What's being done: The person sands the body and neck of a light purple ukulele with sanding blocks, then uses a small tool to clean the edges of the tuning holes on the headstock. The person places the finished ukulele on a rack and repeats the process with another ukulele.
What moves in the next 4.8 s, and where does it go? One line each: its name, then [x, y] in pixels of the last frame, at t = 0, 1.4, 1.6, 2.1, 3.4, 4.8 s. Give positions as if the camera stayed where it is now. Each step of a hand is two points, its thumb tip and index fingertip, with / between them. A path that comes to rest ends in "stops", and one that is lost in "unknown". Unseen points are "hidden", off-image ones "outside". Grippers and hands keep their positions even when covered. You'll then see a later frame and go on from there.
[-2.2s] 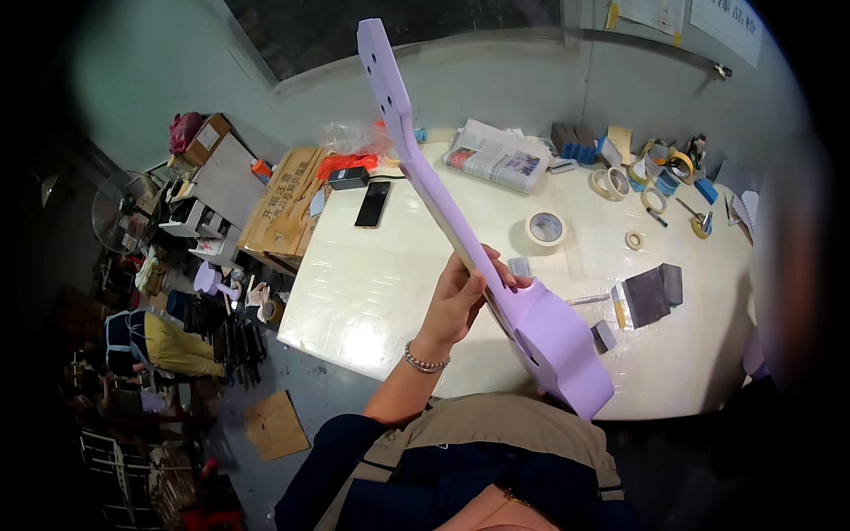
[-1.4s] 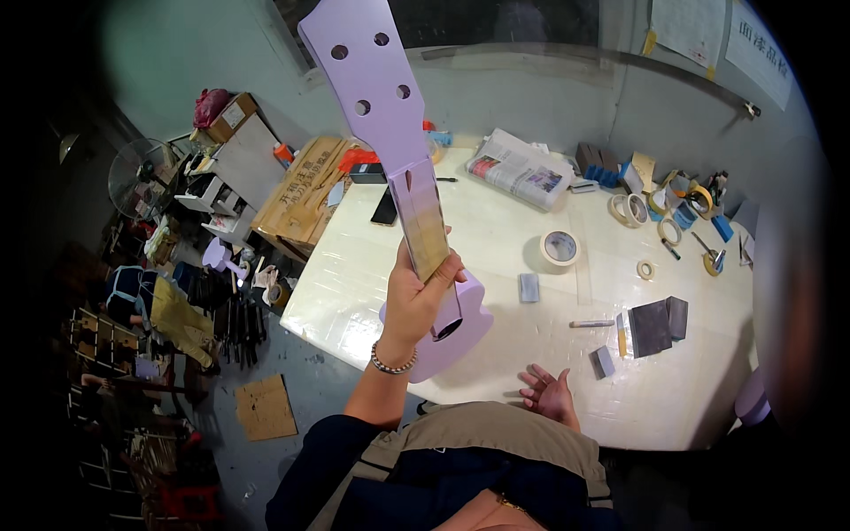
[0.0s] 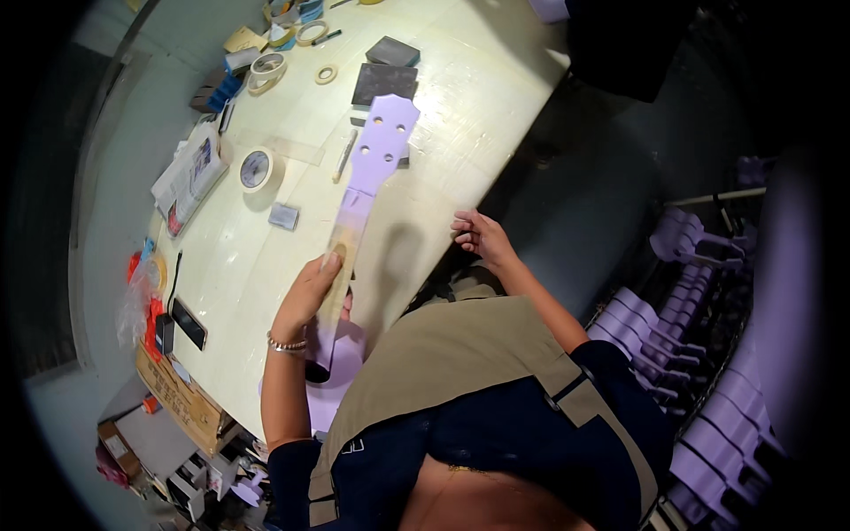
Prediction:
light purple ukulele: [335, 285] [417, 105] [417, 96] [416, 93] [398, 240] [401, 240]
white touch-up pen with green label: [344, 157] [344, 157] [344, 157] [344, 157] [344, 157] [413, 96]
small blade with yellow handle: [360, 122] [360, 122] [360, 122] [360, 122] [360, 122] [437, 92]
left hand: [335, 249]/[351, 276] [457, 49]/[442, 72] [453, 43]/[440, 67] [452, 41]/[440, 64] [437, 186]/[417, 207] [426, 98]/[426, 106]
right hand: [474, 208]/[455, 215] [475, 80]/[474, 43] [469, 77]/[471, 35] [472, 70]/[471, 29] [486, 188]/[458, 157] [441, 104]/[446, 105]

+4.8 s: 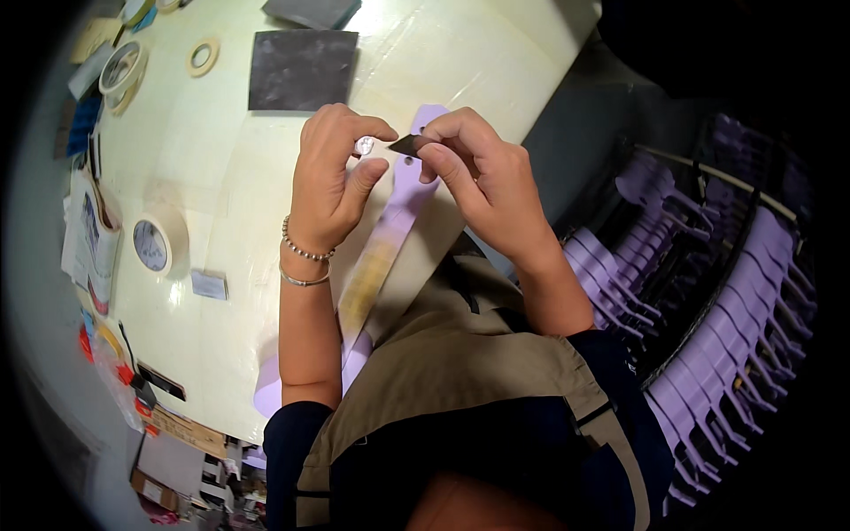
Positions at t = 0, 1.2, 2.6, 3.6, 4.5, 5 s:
white touch-up pen with green label: [364, 146] [329, 102] [355, 95] [367, 100] stops
small blade with yellow handle: [417, 146] [477, 156] [458, 147] stops
left hand: [392, 151]/[386, 140] [318, 50]/[342, 62] [322, 28]/[356, 25] [350, 31]/[364, 31] stops
right hand: [420, 150]/[428, 145] [481, 158]/[467, 157] [469, 157]/[458, 131] [466, 153]/[458, 132] [469, 162]/[460, 131] [469, 160]/[458, 137]

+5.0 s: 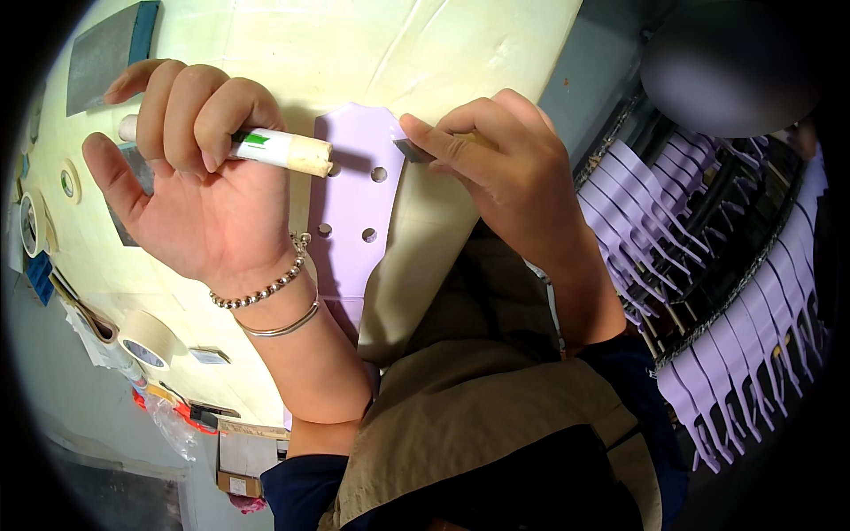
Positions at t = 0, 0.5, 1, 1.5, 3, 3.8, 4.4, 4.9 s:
small blade with yellow handle: [418, 153] [420, 153] [400, 144] [402, 144] [390, 134] [389, 140] [405, 145] [397, 143]
right hand: [442, 159]/[410, 131] [447, 159]/[414, 129] [422, 153]/[401, 137] [427, 151]/[404, 139] [414, 140]/[391, 122] [417, 139]/[389, 127] [434, 155]/[408, 137] [424, 149]/[400, 136]

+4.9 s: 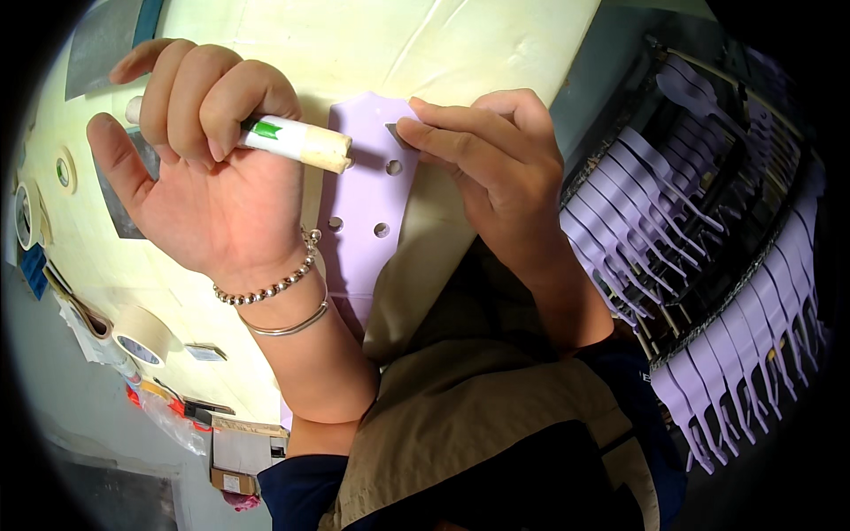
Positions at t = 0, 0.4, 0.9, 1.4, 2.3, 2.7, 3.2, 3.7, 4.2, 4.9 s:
white touch-up pen with green label: [244, 129] [238, 128] [235, 127] [239, 126] [233, 125] [224, 118] [213, 118] [219, 118] [218, 118] [179, 126]
small blade with yellow handle: [410, 138] [410, 141] [422, 144] [422, 142] [424, 164] [432, 175] [428, 174] [428, 174] [429, 171] [400, 166]
left hand: [99, 116]/[118, 91] [97, 122]/[117, 98] [96, 123]/[116, 100] [100, 121]/[117, 98] [98, 125]/[114, 103] [93, 124]/[110, 105] [91, 130]/[102, 111] [93, 128]/[107, 108] [91, 124]/[103, 112] [79, 152]/[86, 140]
right hand: [436, 145]/[414, 131] [435, 152]/[412, 135] [436, 160]/[409, 141] [435, 157]/[411, 140] [438, 178]/[411, 164] [429, 194]/[402, 176] [427, 191]/[407, 179] [427, 191]/[404, 180] [426, 190]/[404, 178] [403, 190]/[365, 172]

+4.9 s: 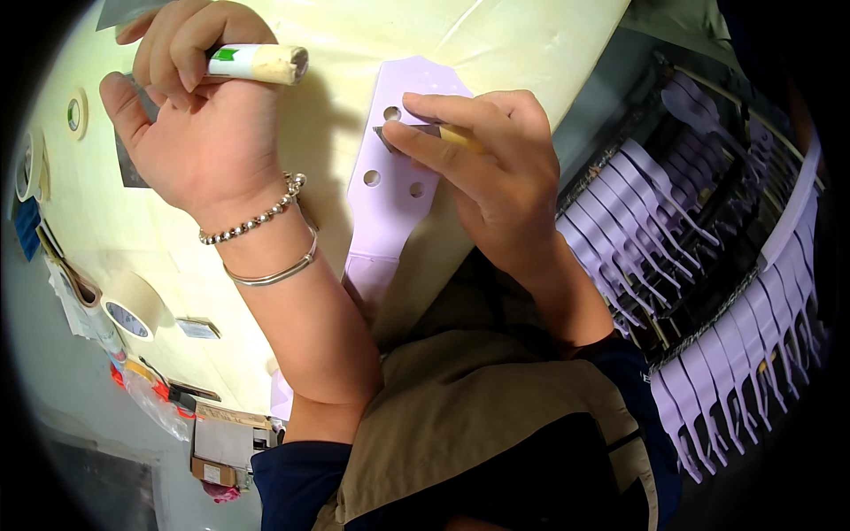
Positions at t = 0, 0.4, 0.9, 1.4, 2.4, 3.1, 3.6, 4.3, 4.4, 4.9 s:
white touch-up pen with green label: [219, 62] [236, 57] [239, 56] [244, 55] [204, 29] [411, 412] [414, 396] [176, 123] [183, 123] [194, 113]
small blade with yellow handle: [436, 134] [431, 132] [432, 135] [433, 134] [545, 112] [477, 424] [442, 379] [452, 180] [449, 181] [439, 180]
left hand: [107, 73]/[120, 56] [112, 66]/[129, 47] [116, 61]/[131, 43] [119, 57]/[133, 44] unknown
right hand: [434, 159]/[403, 134] [428, 153]/[397, 130] [430, 156]/[398, 134] [431, 154]/[397, 135] [538, 124]/[537, 100] [496, 421]/[530, 415] [453, 382]/[452, 365] [453, 194]/[445, 166] [447, 193]/[440, 163] [445, 193]/[437, 164]

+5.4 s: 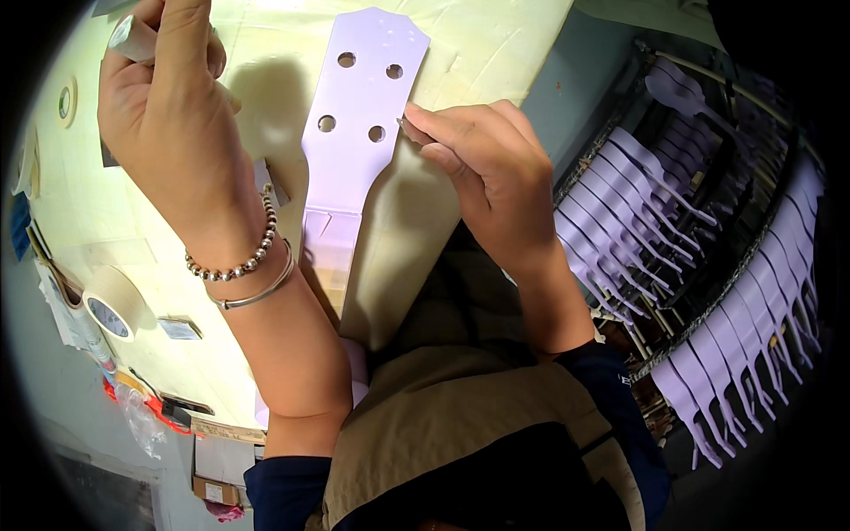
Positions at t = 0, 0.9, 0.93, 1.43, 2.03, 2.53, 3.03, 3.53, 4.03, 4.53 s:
white touch-up pen with green label: [170, 60] [171, 64] [171, 63] [172, 61] [174, 59] [178, 58] [176, 57] [167, 44] stops
small blade with yellow handle: [417, 135] [420, 122] [415, 121] [399, 120] [401, 122] [402, 119] [406, 131] [385, 144] stops
right hand: [428, 151]/[414, 114] [429, 138]/[419, 101] [425, 137]/[415, 101] [418, 136]/[405, 113] [417, 130]/[406, 113] [417, 132]/[404, 113] [422, 154]/[404, 130] [397, 159]/[373, 141] stops

